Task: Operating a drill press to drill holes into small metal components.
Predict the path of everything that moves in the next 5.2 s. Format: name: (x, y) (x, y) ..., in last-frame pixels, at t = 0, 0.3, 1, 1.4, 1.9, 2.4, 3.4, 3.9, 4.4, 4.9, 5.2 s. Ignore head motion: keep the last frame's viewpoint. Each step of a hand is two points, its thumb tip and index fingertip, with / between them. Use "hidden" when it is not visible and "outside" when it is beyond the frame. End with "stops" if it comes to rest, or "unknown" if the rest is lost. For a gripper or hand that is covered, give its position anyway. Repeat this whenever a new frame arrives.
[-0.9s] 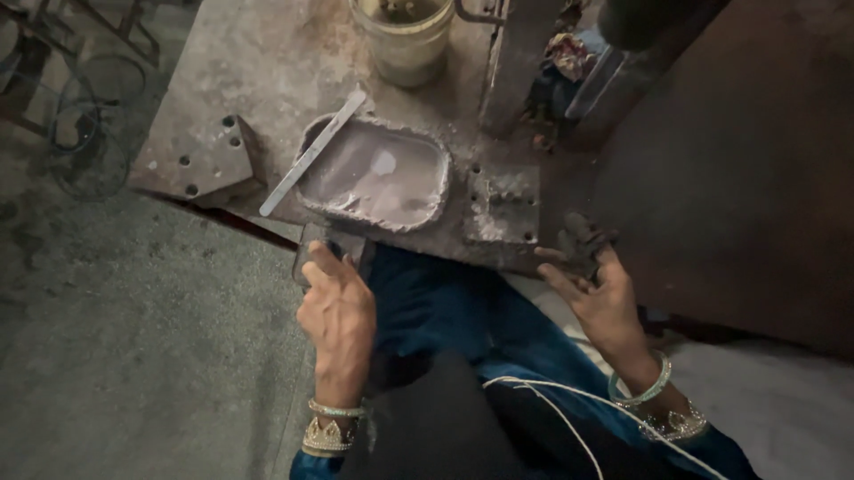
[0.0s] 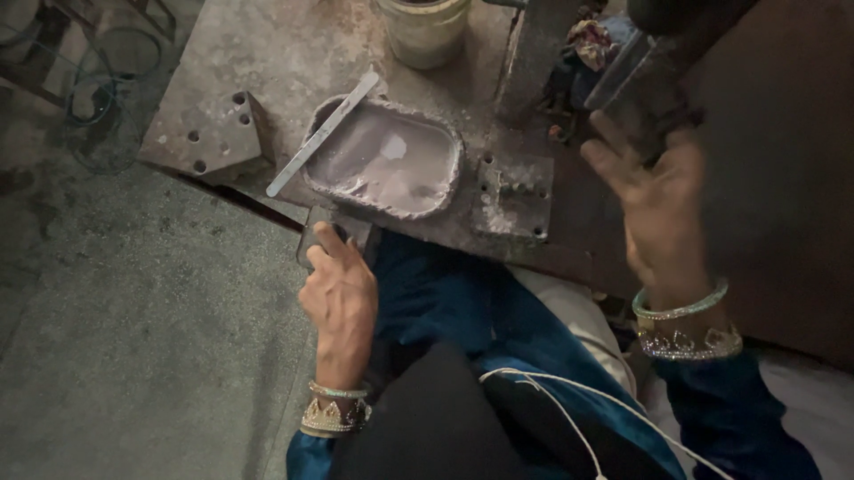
dark rag: (654, 123) (626, 130) (758, 215) (664, 217) (563, 235) outside hidden hidden hidden hidden (758, 167)
black lever handle: (332, 244) (330, 245) (310, 264) stops
left hand: (354, 242)/(320, 231) (354, 245)/(322, 234) (316, 220)/(263, 197) (536, 232)/(544, 182) (546, 227)/(526, 164) (551, 266)/(529, 195) (569, 291)/(550, 213) (538, 213)/(541, 146) (557, 190)/(567, 140) (563, 236)/(568, 177) (556, 188)/(545, 132)
right hand: (594, 157)/(629, 126) (591, 166)/(617, 136) (736, 264)/(753, 240) (625, 235)/(642, 198) (527, 267)/(564, 221) outside outside outside outside outside (744, 168)/(759, 152)

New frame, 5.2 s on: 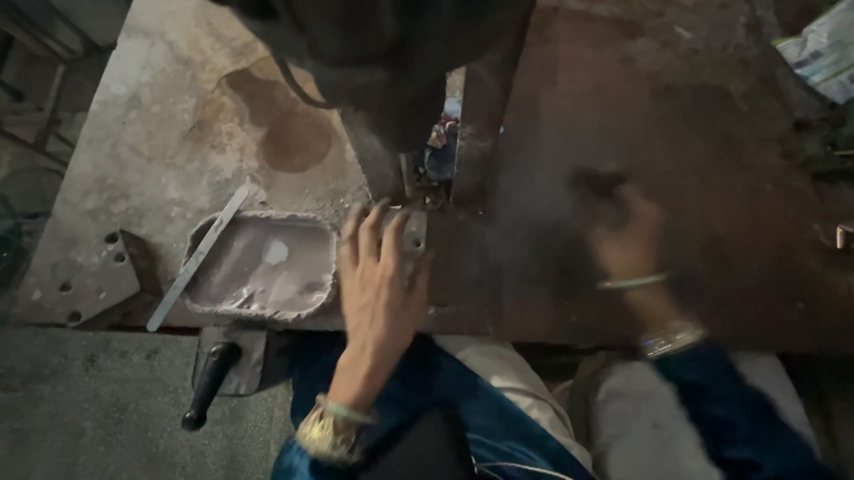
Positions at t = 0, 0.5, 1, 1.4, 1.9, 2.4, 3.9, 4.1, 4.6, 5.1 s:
dark rag: (598, 195) (466, 211) (430, 213) (465, 219) (437, 204) (427, 220) hidden hidden hidden hidden
black lever handle: (211, 383) (211, 383) (211, 383) (211, 383) (214, 363) (215, 365) (205, 404) stops
left hand: (424, 254)/(399, 212) (449, 212)/(426, 186) (406, 219)/(386, 195) (298, 269)/(290, 254) (238, 346)/(203, 365) (239, 352)/(207, 366) (384, 352)/(351, 320) (385, 355)/(345, 286) (302, 367)/(369, 318) (294, 375)/(360, 335)
right hand: (587, 198)/(596, 182) (456, 218)/(458, 207) (423, 225)/(424, 202) (432, 219)/(433, 206) (408, 209)/(410, 191) (409, 242)/(410, 216) (539, 93)/(540, 92) (560, 127)/(561, 129) (503, 160)/(518, 140) (527, 126)/(555, 108)

